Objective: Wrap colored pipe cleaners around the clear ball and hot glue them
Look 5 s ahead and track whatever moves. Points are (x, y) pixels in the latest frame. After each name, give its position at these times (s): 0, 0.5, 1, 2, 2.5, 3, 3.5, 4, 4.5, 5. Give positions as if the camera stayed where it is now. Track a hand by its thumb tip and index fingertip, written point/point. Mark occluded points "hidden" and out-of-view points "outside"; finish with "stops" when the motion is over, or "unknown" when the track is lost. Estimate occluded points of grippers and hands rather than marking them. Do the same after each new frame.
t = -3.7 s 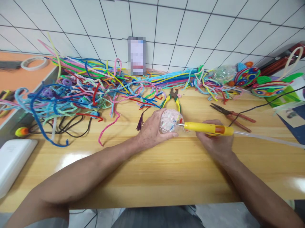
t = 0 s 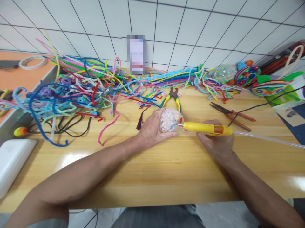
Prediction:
yellow hot glue gun: (207, 129) (206, 129) (217, 116) (202, 133) (196, 139) (195, 140) (196, 137) (196, 137) (197, 138) (195, 139)
right hand: (200, 131)/(201, 127) (200, 131)/(200, 127) (202, 118)/(205, 119) (194, 133)/(194, 131) (195, 133)/(189, 131) (196, 140)/(190, 130) (197, 136)/(189, 128) (199, 136)/(189, 129) (199, 136)/(190, 130) (197, 135)/(189, 132)

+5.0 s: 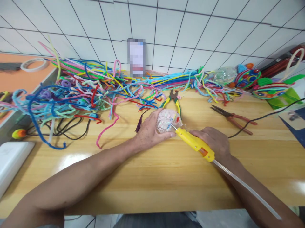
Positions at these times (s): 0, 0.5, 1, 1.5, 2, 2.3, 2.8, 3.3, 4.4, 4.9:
yellow hot glue gun: (194, 143) (195, 143) (195, 143) (196, 142) (196, 143) (196, 142) (197, 140) stops

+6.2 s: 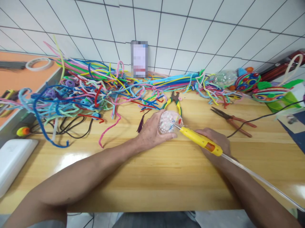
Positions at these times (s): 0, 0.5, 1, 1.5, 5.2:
yellow hot glue gun: (201, 141) (201, 141) (202, 140) (200, 141) (277, 126)
pink pipe cleaner: (110, 127) (110, 127) (110, 127) (110, 127) (102, 105)
right hand: (197, 139)/(189, 135) (196, 139)/(189, 135) (196, 138)/(190, 134) (197, 138)/(189, 135) (105, 102)/(110, 105)

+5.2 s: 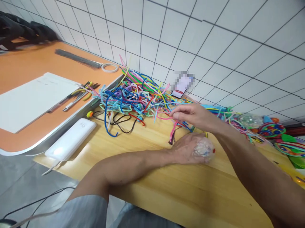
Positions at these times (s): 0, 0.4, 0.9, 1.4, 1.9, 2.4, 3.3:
clear plastic ball: hidden (202, 150) (201, 152) (200, 150) (202, 153) (204, 156) (206, 158)
pink pipe cleaner: (167, 118) (225, 129) (221, 141) (224, 144) (224, 136) (213, 135) (211, 120)
right hand: (171, 117)/(168, 119) (234, 135)/(237, 131) (230, 149)/(231, 143) (227, 170)/(216, 169) (225, 151)/(213, 153) (238, 146)/(238, 140) (193, 98)/(197, 102)

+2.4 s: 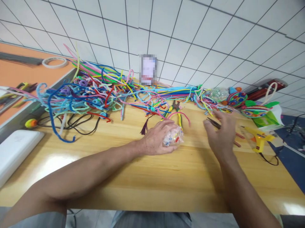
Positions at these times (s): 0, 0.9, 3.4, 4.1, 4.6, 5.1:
pink pipe cleaner: (179, 113) (176, 99) hidden hidden hidden hidden
dark blue pipe cleaner: (49, 103) (49, 103) (88, 48) (88, 95) stops
pale green pipe cleaner: hidden hidden hidden (99, 101) (99, 78) (163, 72)
left hand: (175, 147)/(180, 128) (181, 150)/(183, 130) (182, 147)/(180, 122) unknown
right hand: (204, 119)/(205, 113) (155, 79)/(160, 83) (111, 53)/(113, 57) (104, 105)/(108, 105) (104, 69)/(109, 75) (165, 52)/(165, 63)

